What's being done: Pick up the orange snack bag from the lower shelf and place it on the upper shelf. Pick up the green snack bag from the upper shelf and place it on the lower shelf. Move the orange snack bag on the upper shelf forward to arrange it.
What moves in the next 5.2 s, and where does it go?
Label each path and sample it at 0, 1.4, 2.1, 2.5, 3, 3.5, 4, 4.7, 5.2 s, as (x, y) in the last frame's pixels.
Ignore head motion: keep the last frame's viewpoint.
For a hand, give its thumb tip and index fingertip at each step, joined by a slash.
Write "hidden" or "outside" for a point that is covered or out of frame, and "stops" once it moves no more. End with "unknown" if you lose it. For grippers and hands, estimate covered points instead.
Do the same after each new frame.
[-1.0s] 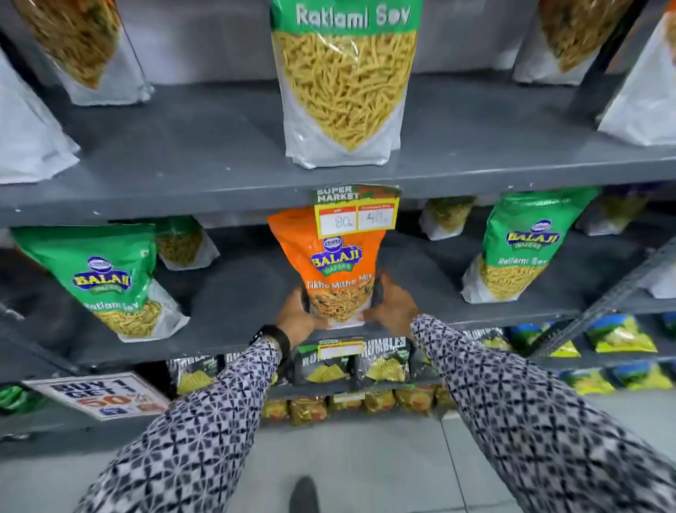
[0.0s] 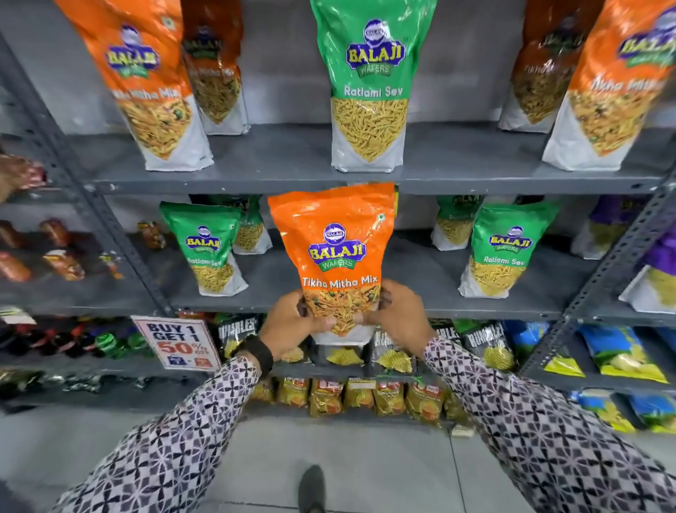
orange Balaji Tikha Mitha Mix snack bag: (337, 262) (260, 90) (260, 90) (260, 90) (260, 90) (260, 90) (260, 90) (263, 90) (343, 87)
green Balaji Ratlami Sev snack bag: (372, 77) (372, 77) (378, 74) (379, 152) (360, 258) (359, 251) (357, 242) stops
left hand: (337, 322)/(324, 302) (283, 114)/(279, 100) (367, 133)/(352, 100) (365, 216)/(350, 174) (354, 290)/(341, 265) (352, 280)/(343, 256) (330, 245)/(328, 232) (266, 141)/(239, 113) (341, 141)/(322, 116)
right hand: (354, 323)/(363, 296) (340, 113)/(347, 82) (389, 129)/(406, 102) (395, 214)/(409, 179) (369, 289)/(383, 271) (370, 280)/(381, 260) (367, 254)/(373, 240) (283, 142)/(302, 109) (363, 140)/(373, 113)

